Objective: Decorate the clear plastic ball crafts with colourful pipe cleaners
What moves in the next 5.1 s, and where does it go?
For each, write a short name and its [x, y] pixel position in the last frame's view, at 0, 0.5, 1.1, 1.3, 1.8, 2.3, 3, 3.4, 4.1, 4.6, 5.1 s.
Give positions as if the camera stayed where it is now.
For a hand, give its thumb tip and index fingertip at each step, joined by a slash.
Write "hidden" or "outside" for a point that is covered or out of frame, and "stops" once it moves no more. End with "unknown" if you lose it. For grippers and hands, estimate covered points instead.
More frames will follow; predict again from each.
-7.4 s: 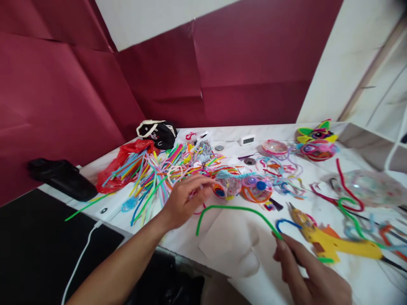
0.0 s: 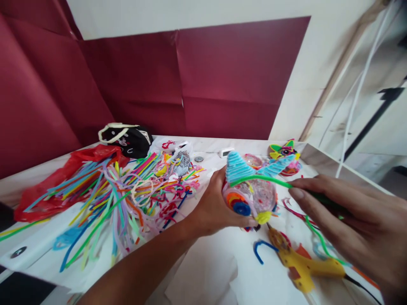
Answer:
plastic ball craft with light blue ears: [251, 193] [246, 193] [244, 191] [242, 188] [239, 187] [239, 186] [238, 189] [239, 189] [235, 189] [234, 186] [230, 180]
bent green pipe cleaner: [281, 183] [271, 183] [262, 176] [253, 174] [243, 171] [245, 169] [247, 169] [246, 169] [244, 169] [245, 167] [270, 154]
left hand: [258, 226]/[235, 170] [253, 224]/[233, 163] [251, 219]/[231, 164] [248, 218]/[230, 162] [249, 218]/[229, 163] [249, 217]/[232, 165] [237, 192]/[231, 160] [237, 191]/[233, 172] [240, 199]/[233, 173] [238, 197]/[228, 169] [230, 184]/[224, 164]
right hand: [297, 195]/[293, 189] [281, 196]/[278, 191] [283, 186]/[265, 179] [280, 185]/[257, 177] [266, 184]/[249, 173] [268, 180]/[249, 170] [271, 182]/[252, 172] [267, 181]/[249, 171] [262, 181]/[247, 170] [260, 178]/[248, 168] [282, 170]/[273, 157]

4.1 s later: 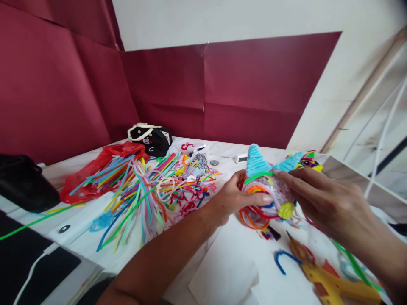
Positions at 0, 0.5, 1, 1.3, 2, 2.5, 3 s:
plastic ball craft with light blue ears: [266, 191] [265, 189] [261, 182] [245, 167] [245, 167] [250, 170] [244, 161]
bent green pipe cleaner: [270, 174] [271, 172] [301, 161] [284, 216] [271, 257] stops
left hand: [275, 200]/[261, 176] [273, 199]/[255, 172] [264, 186]/[252, 167] [251, 173]/[235, 155] [249, 172]/[235, 156] [253, 177]/[243, 162] [246, 167]/[236, 149]
right hand: [294, 186]/[278, 175] [292, 184]/[280, 173] [320, 177]/[310, 163] [302, 220]/[285, 219] [326, 240]/[307, 233] [364, 298]/[331, 269] [330, 280]/[315, 264]

